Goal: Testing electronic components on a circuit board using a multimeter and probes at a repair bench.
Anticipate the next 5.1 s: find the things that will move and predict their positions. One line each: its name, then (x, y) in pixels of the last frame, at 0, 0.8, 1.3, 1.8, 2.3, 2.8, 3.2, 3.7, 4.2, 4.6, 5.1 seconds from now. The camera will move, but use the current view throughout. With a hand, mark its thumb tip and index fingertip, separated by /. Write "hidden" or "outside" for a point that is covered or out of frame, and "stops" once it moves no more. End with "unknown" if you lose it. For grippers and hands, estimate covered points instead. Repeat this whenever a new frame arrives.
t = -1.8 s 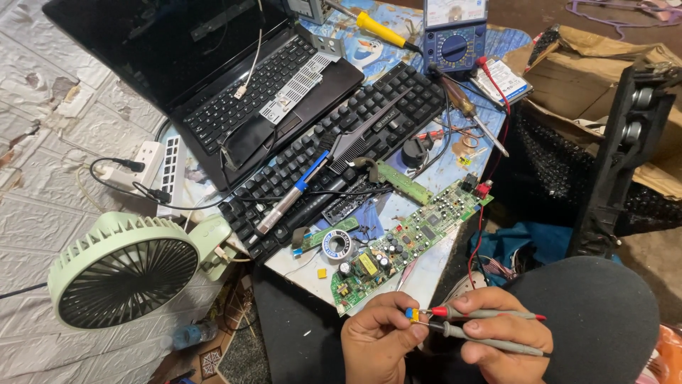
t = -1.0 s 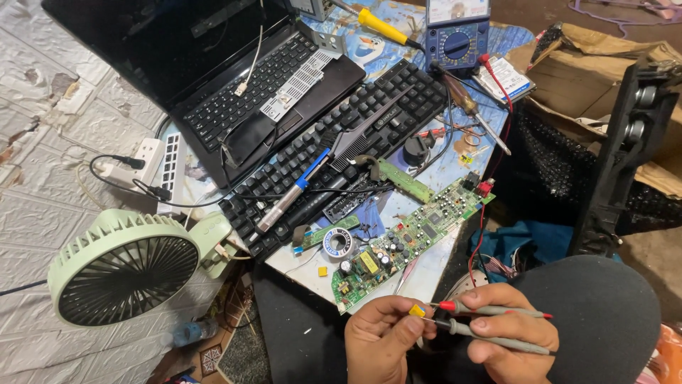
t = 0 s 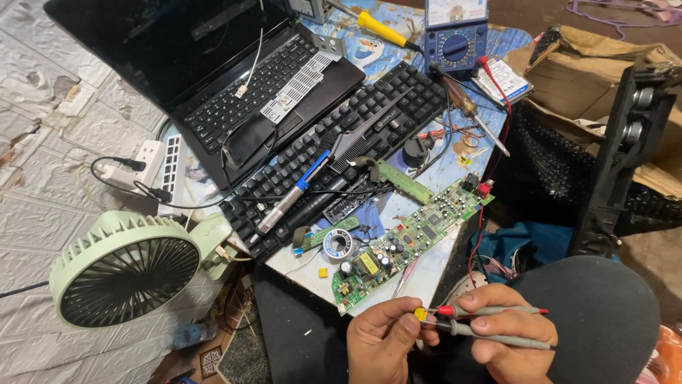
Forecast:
small yellow capacitor: (421, 315) (375, 316) (383, 323) (423, 304) (425, 305) (442, 307) (441, 300) (433, 297) (439, 301) (438, 297) (438, 296)
small yellow capacitor: (323, 272) (323, 272) (323, 272) (323, 278) (396, 307) (424, 305) (422, 304) (423, 299) (422, 300) (427, 289) (428, 285)
red and gray multimeter probe: (490, 310) (485, 348) (463, 325) (446, 307) (450, 306) (471, 301) (471, 304) (469, 306) (468, 304) (465, 302) (462, 301)
black and gray multimeter probe: (498, 338) (496, 302) (435, 319) (461, 299) (471, 308) (489, 311) (489, 307) (485, 313) (485, 303) (480, 302) (475, 302)
left hand: (415, 314)/(418, 298) (368, 316)/(372, 306) (379, 326)/(381, 327) (322, 286)/(323, 273) (386, 304)/(397, 289) (421, 311)/(423, 294) (421, 310)/(424, 295) (422, 305)/(423, 290) (415, 302)/(424, 287) (422, 295)/(426, 275) (426, 291)/(430, 269)
right hand: (480, 345)/(479, 318) (452, 310)/(438, 309) (392, 326)/(379, 312) (420, 307)/(429, 303) (435, 307)/(423, 289) (448, 317)/(444, 292) (450, 305)/(442, 287) (440, 310)/(433, 281) (449, 302)/(440, 289) (444, 300)/(436, 286) (442, 300)/(436, 284)

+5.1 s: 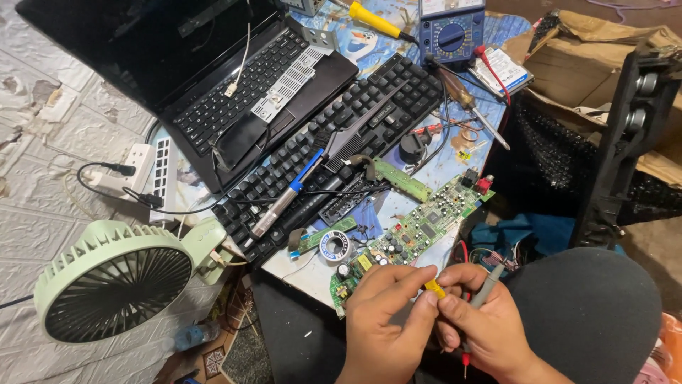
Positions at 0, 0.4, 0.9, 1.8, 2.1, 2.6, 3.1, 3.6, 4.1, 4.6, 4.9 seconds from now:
small yellow capacitor: (440, 293) (436, 297) (432, 302) (451, 292) (449, 294) (451, 303) (451, 305) (451, 306) stops
small yellow capacitor: (430, 285) (420, 292) (427, 302) (438, 293) (438, 298) (438, 303) (438, 305) (438, 306) (439, 309) stops
red and gray multimeter probe: (466, 299) (469, 301) (474, 301) (481, 300) (481, 301) (478, 304) stops
black and gray multimeter probe: (478, 299) (477, 306) (482, 312) (496, 306) (495, 306) (494, 310) stops
left hand: (428, 291)/(432, 268) (411, 298)/(427, 271) (423, 306)/(443, 287) (435, 303)/(439, 282) (434, 306)/(437, 285) (432, 309)/(433, 283) (434, 312)/(430, 281) stops
right hand: (444, 298)/(438, 281) (434, 316)/(435, 292) (438, 310)/(437, 282) (454, 304)/(456, 282) (452, 306)/(453, 283) (455, 314)/(457, 290) (455, 314)/(454, 290) (456, 316)/(454, 292) stops

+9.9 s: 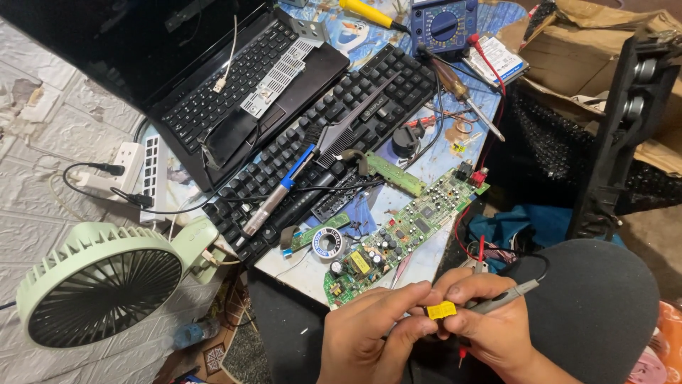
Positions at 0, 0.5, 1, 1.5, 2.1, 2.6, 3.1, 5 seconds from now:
small yellow capacitor: (449, 309) (448, 309) (420, 286) (399, 286) (405, 287) stops
small yellow capacitor: (435, 313) (433, 312) (396, 303) (372, 306) hidden hidden hidden hidden
red and gray multimeter probe: (472, 301) (471, 301) hidden hidden (494, 295) (490, 284) (493, 291) (474, 274)
black and gray multimeter probe: (486, 306) (485, 306) (473, 299) (442, 302) (516, 277) (507, 307) (507, 321) (485, 316)
left hand: (424, 315)/(424, 282) (427, 315)/(423, 283) (400, 309)/(394, 283) (377, 310)/(375, 285) (406, 322)/(428, 322) (434, 317)/(450, 322) (426, 317)/(434, 331) (417, 292)/(433, 318)
right hand: (452, 318)/(452, 295) (452, 319)/(452, 295) (424, 292)/(418, 278) (407, 297)/(400, 280) (565, 257)/(497, 263) (575, 291)/(503, 318) (482, 351)/(470, 323) (650, 349)/(632, 377)

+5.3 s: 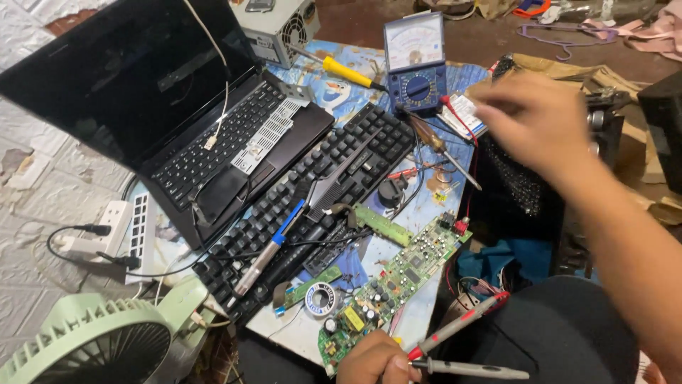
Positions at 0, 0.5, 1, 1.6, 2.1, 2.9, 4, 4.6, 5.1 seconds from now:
black and gray multimeter probe: (471, 369) hidden hidden (457, 365) hidden hidden hidden (457, 366) (482, 355)
left hand: (404, 346)/(423, 371) (403, 349)/(407, 368) (404, 347)/(410, 369) (404, 345)/(410, 368) (403, 349)/(409, 370) (404, 348)/(409, 369) (401, 357)/(408, 372) (399, 348)/(404, 370) (398, 351)/(422, 373)
right hand: (476, 105)/(473, 94) (413, 93)/(418, 85) (410, 91)/(416, 88) (416, 88)/(420, 82) (450, 69)/(446, 64) (436, 71)/(438, 68) (435, 71)/(438, 68) (435, 68)/(447, 58) (475, 371)/(456, 337)

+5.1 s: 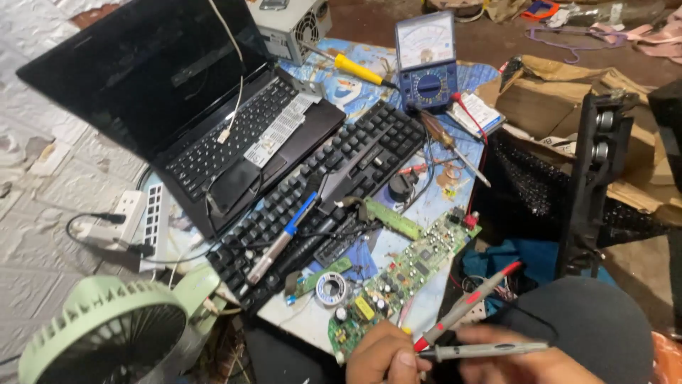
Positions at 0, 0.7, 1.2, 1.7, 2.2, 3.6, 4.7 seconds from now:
small yellow capacitor: hidden hidden (384, 345) (400, 345) (390, 334) (402, 338) (404, 338)
red and gray multimeter probe: (467, 304) (476, 344) (488, 333) (485, 340) (495, 344) (486, 348) (489, 350)
black and gray multimeter probe: (488, 350) outside (500, 365) (491, 377) (495, 383) stops
left hand: (408, 340)/(430, 364) (409, 361)/outside (388, 356)/(388, 316) (409, 357)/(405, 332) (398, 350)/(394, 318) (401, 342)/(402, 325) (401, 342)/(401, 327)
right hand: (481, 368)/(461, 334) outside (474, 374)/(472, 349) (457, 376)/(455, 366) (452, 383)/(460, 361) (448, 378)/(454, 354) (445, 379)/(452, 356)

